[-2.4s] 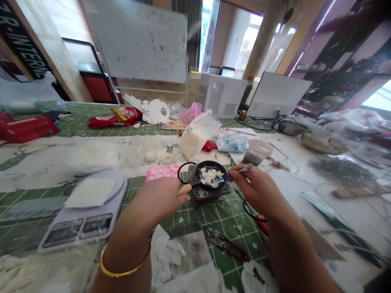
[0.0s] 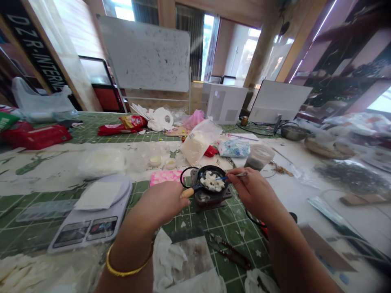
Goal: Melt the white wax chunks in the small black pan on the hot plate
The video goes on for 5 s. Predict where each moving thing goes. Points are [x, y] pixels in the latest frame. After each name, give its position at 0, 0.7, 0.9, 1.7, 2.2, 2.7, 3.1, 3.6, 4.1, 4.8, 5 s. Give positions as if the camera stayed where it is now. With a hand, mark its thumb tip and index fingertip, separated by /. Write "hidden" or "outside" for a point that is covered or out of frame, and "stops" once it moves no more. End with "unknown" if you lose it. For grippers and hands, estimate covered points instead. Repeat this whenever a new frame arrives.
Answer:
right hand: [232, 177]/[227, 176] [234, 173]/[230, 174] [233, 174]/[230, 179] [231, 173]/[226, 173] [232, 174]/[228, 176] [236, 173]/[233, 177] [233, 175]/[228, 178] [231, 176]/[226, 178] [230, 175]/[225, 174] [236, 177]/[232, 183] [235, 176]/[230, 179]

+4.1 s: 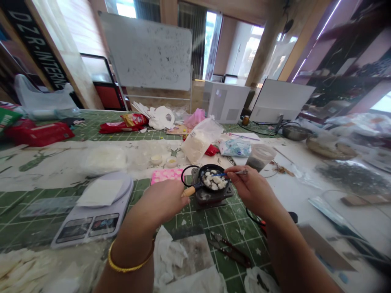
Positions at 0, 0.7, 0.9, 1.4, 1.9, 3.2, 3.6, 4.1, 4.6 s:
blue-tipped stirring tool: [229, 173] [233, 177] [237, 175] [232, 175] [225, 171] [228, 177] [230, 176] [233, 177] [236, 173]
right hand: [231, 173]/[226, 172] [237, 175]/[233, 182] [237, 175]/[231, 177] [235, 173]/[229, 175] [228, 173]/[222, 169] [233, 174]/[229, 179] [233, 175]/[227, 177] [236, 175]/[231, 180] [235, 173]/[230, 174]

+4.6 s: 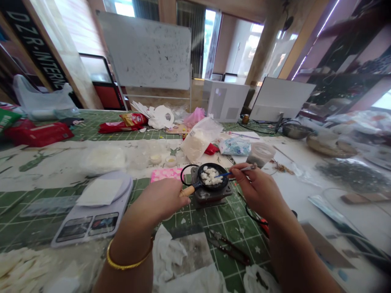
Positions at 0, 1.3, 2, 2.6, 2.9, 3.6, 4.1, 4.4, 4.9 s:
blue-tipped stirring tool: [234, 172] [228, 173] [224, 173] [228, 173] [235, 174] [236, 170] [228, 174] stops
right hand: [234, 172]/[229, 173] [228, 174]/[223, 172] [226, 172]/[221, 172] [230, 169]/[226, 177] [235, 171]/[232, 176] [236, 169]/[232, 172] [232, 171]/[227, 177] [231, 171]/[228, 177] [230, 171]/[226, 171]

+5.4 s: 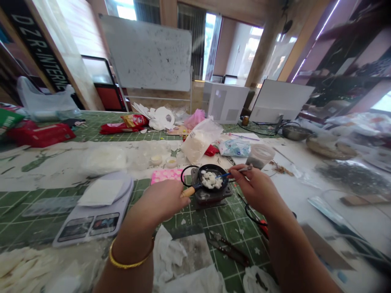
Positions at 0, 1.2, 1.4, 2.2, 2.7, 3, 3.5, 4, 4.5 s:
blue-tipped stirring tool: [233, 173] [232, 173] [236, 173] [236, 172] [234, 176] [230, 178] [223, 173] [227, 174] [236, 174]
right hand: [233, 172]/[229, 175] [236, 174]/[233, 181] [237, 172]/[233, 176] [236, 171]/[232, 174] [234, 174]/[231, 180] [229, 177]/[224, 177] [227, 176]/[222, 176] [228, 173]/[222, 171] [237, 171]/[234, 175]

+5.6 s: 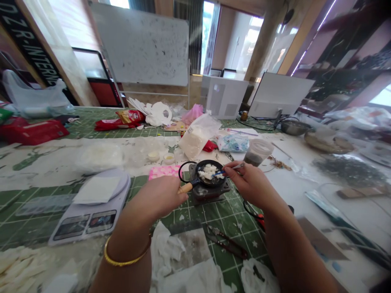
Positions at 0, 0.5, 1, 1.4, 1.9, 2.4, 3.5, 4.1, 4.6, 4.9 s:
blue-tipped stirring tool: [227, 170] [229, 170] [229, 167] [224, 172] [231, 172] [230, 173] [225, 172] [226, 172] [222, 176] [219, 173]
right hand: [232, 169]/[227, 173] [232, 169]/[226, 171] [230, 167]/[225, 167] [227, 171]/[222, 170] [231, 170]/[226, 170] [231, 171]/[227, 177] [227, 172]/[222, 172] [229, 172]/[224, 173] [227, 174]/[221, 173] [224, 173]/[217, 171]

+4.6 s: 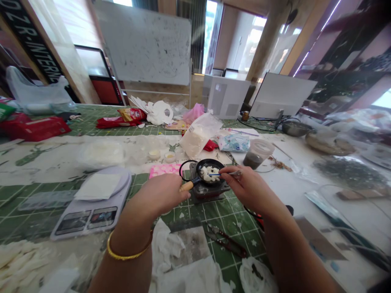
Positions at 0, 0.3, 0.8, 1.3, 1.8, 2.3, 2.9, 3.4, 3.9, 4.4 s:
blue-tipped stirring tool: [222, 174] [219, 172] [228, 168] [227, 169] [227, 171] [229, 171] [229, 170] [231, 169] [229, 167] [221, 171]

